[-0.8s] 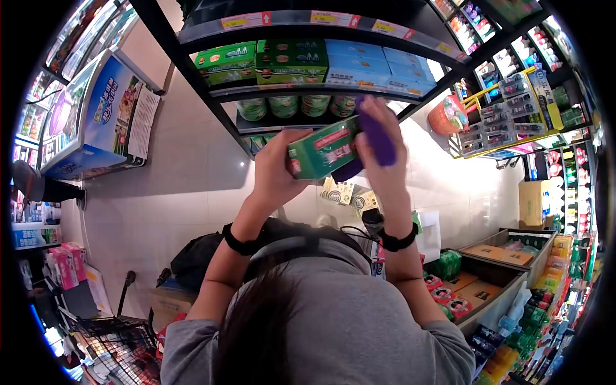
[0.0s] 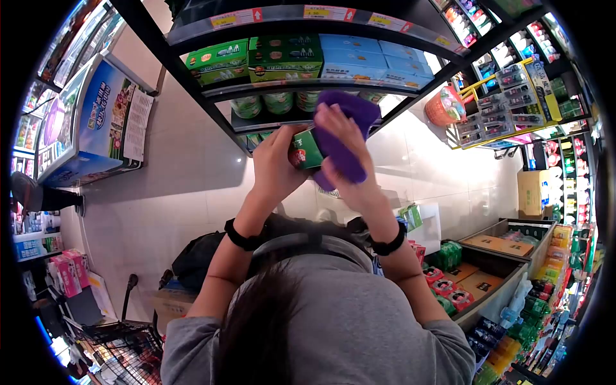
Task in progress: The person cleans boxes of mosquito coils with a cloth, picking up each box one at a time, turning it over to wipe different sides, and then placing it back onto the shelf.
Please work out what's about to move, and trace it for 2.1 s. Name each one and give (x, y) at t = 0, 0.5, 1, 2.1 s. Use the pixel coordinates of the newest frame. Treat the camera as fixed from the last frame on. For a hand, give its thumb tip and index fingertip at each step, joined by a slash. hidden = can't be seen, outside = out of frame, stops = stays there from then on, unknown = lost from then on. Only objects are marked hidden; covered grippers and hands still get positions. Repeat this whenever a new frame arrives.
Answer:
green mosquito coil box: (310, 148) (327, 144) (310, 139) (341, 167)
purple cloth: (344, 135) (374, 140) (352, 154) (367, 173)
left hand: (313, 155)/(304, 128) (322, 158)/(309, 127) (319, 152)/(303, 125) (332, 180)/(340, 140)
right hand: (323, 157)/(322, 114) (364, 133)/(364, 110) (339, 161)/(338, 127) (342, 180)/(357, 144)

